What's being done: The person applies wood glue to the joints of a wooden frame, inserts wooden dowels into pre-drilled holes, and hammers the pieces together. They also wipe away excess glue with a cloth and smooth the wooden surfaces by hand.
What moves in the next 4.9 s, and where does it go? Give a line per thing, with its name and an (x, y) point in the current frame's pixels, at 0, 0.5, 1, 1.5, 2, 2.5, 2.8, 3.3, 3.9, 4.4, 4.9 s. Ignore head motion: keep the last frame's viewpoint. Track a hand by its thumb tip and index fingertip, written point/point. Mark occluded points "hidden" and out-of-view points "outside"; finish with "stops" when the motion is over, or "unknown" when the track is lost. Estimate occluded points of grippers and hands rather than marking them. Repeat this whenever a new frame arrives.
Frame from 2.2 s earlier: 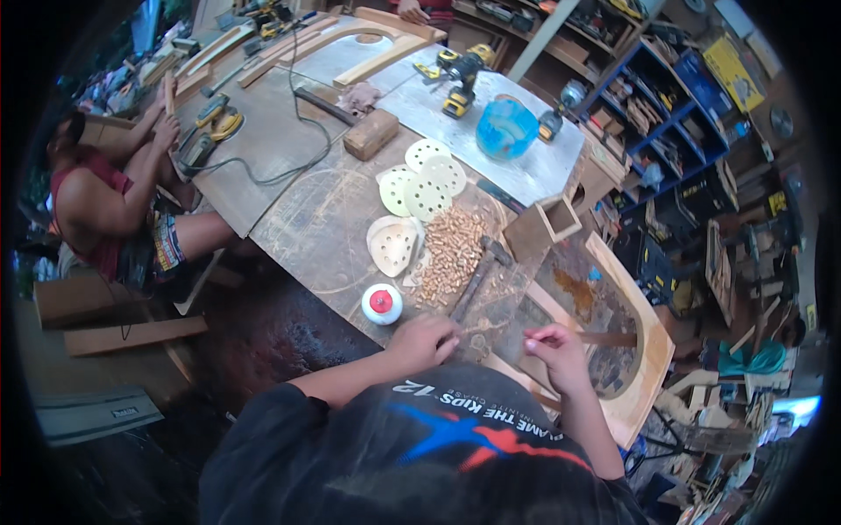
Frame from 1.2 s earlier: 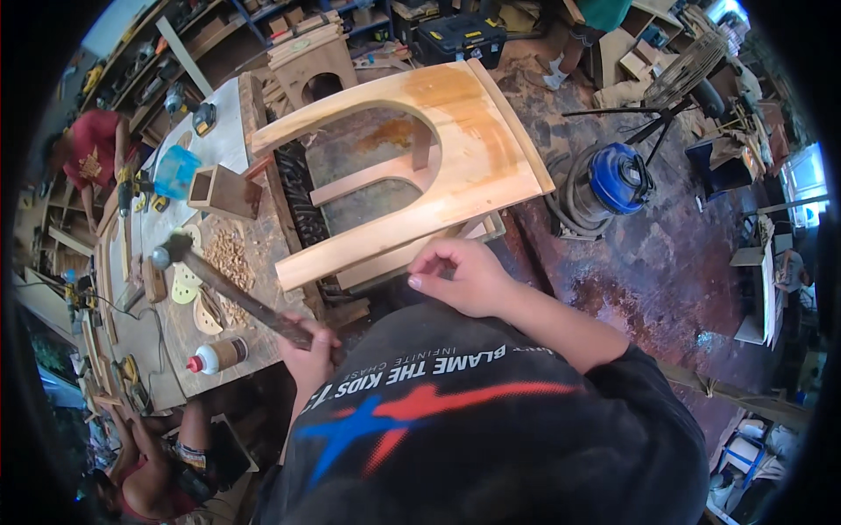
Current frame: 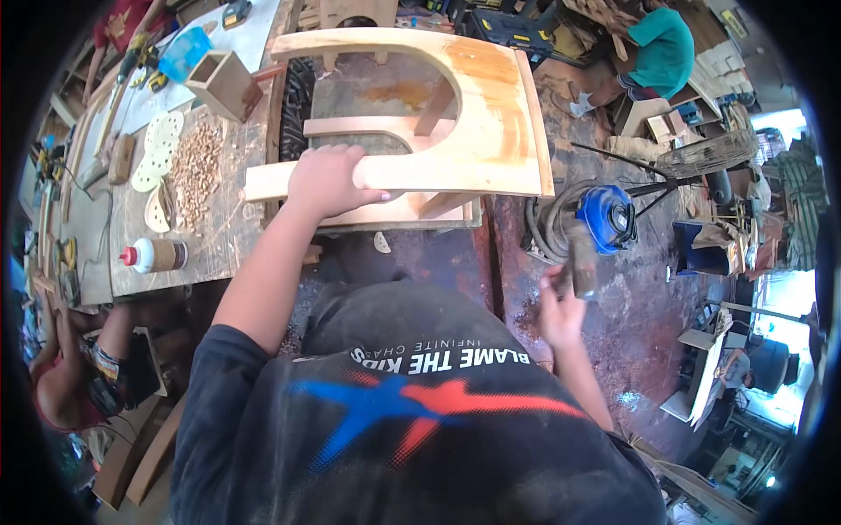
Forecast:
metal hammer with dark wooden handle: (572, 269) (563, 279) (577, 301) (523, 250) (523, 224) (516, 219) (519, 220) (502, 229) (526, 213) (497, 225) (503, 223)
left hand: (384, 193)/(360, 155) (366, 188)/(352, 152) (362, 184)/(350, 153) (359, 183)/(347, 151) (383, 190)/(357, 157) stops
right hand: (543, 276)/(559, 262) (499, 292)/(503, 297) (521, 291)/(525, 298) (493, 298)/(497, 300) (517, 281)/(513, 297) (516, 274)/(512, 288) (515, 280)/(512, 294) (509, 272)/(513, 283) (523, 270)/(521, 282) (510, 272)/(509, 287) (514, 273)/(518, 282)

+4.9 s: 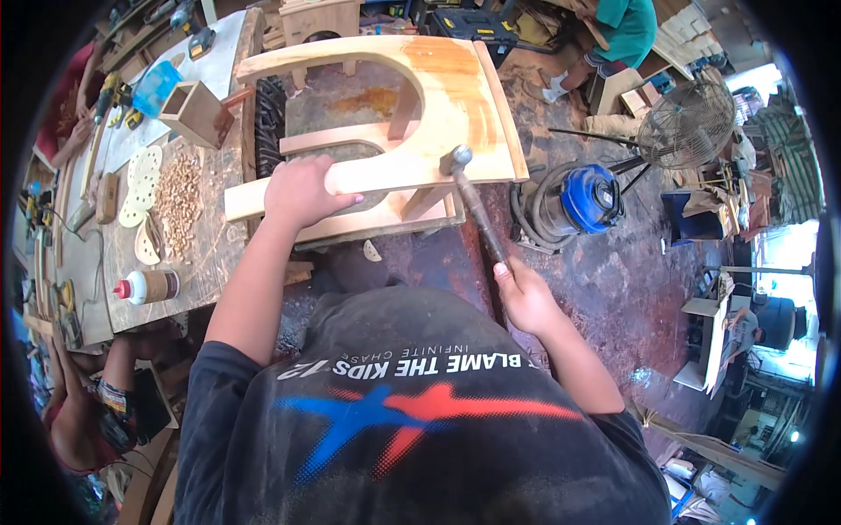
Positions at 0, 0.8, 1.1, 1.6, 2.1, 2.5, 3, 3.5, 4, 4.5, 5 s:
metal hammer with dark wooden handle: (478, 214) (547, 244) (565, 238) (638, 181) (474, 57) (451, 71) (451, 71) (492, 197) (506, 204) (354, 183) (212, 247)
left hand: (357, 193)/(328, 167) (473, 207)/(476, 183) (460, 265)/(473, 249) (351, 269)/(338, 276) (303, 155)/(287, 156) (309, 162)/(291, 168) (308, 162)/(293, 172) (307, 157)/(292, 167) (296, 153)/(287, 156) (332, 246)/(336, 262) (197, 296)/(168, 307)
right hand: (497, 263)/(504, 272) (524, 290)/(518, 296) (528, 287)/(528, 292) (583, 215)/(563, 203) (485, 97)/(497, 85) (459, 112)/(467, 76) (464, 108)/(469, 73) (507, 250)/(516, 212) (513, 262)/(521, 222) (405, 230)/(396, 200) (243, 263)/(232, 244)

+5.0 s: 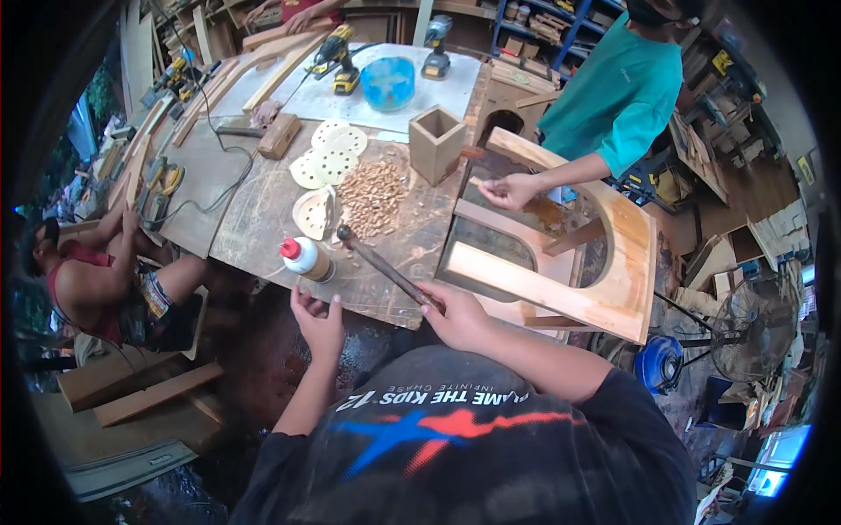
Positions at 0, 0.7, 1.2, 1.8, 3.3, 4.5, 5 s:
metal hammer with dark wooden handle: (384, 266) (325, 262) stops
white glue bottle with red cap: (306, 259) (262, 250) (237, 235) stops
left hand: (336, 295)/(295, 283) (291, 254)/(262, 245) (261, 235)/(229, 236) (341, 255)/(321, 231) (394, 181)/(386, 178) (387, 250)/(378, 248) (392, 249)/(382, 246)
right hand: (424, 305)/(417, 281) (373, 288)/(368, 273) (411, 297)/(408, 285) (490, 372)/(493, 364) (514, 397)/(521, 395) (517, 401)/(522, 402) (513, 363)/(519, 361)

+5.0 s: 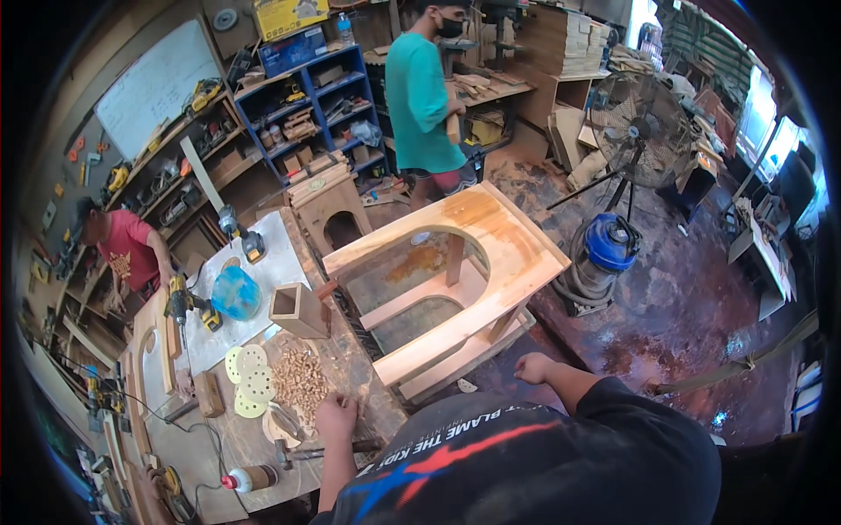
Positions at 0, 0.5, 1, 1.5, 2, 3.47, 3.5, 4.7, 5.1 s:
wooden stool frame with arched sides: (449, 278) (449, 278) (459, 272) (477, 254) (485, 237) (432, 281) (430, 283) (396, 303) (418, 301)
left hand: (352, 399)/(344, 403) (346, 399)/(343, 396) (311, 418)/(304, 415) (430, 379)/(398, 345) (439, 366)/(423, 346) (396, 414)/(389, 403) (393, 415)/(386, 404) (311, 335)/(292, 339) (332, 351)/(315, 354)
right hand: (514, 373)/(517, 366) (522, 382)/(525, 375) (523, 314)/(521, 309) (523, 223)/(505, 236) (541, 218)/(530, 224) (344, 322)/(345, 276) (343, 326)/(341, 279) (468, 256)/(450, 274) (498, 227)/(477, 245)

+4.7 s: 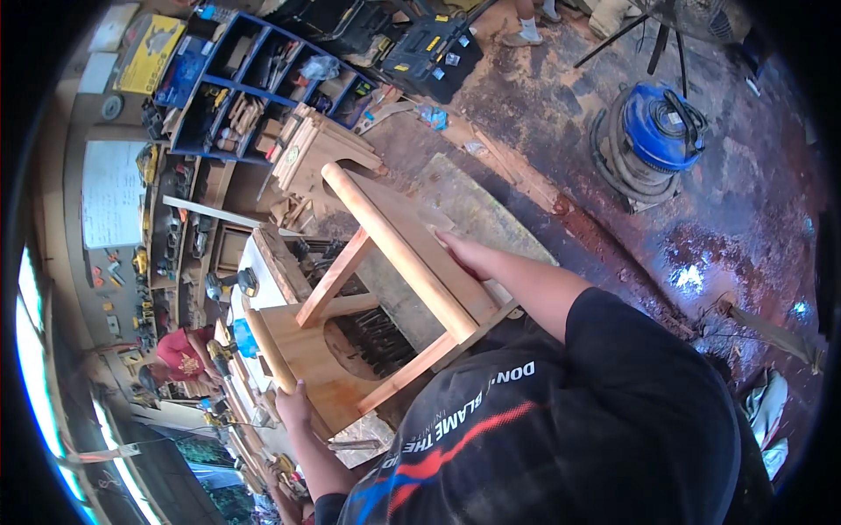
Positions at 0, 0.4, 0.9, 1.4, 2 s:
wooden stool frame with arched sides: (374, 302) (379, 316) (400, 316) (420, 300) (373, 319)
left hand: (299, 378)/(290, 381) (316, 390)/(307, 392) (346, 370)/(339, 371) (399, 349)/(396, 351) (366, 389)/(387, 369)
right hand: (433, 231)/(422, 253) (428, 222)/(418, 242) (452, 186)/(444, 204) (406, 213)/(423, 209) (368, 302)/(383, 281)

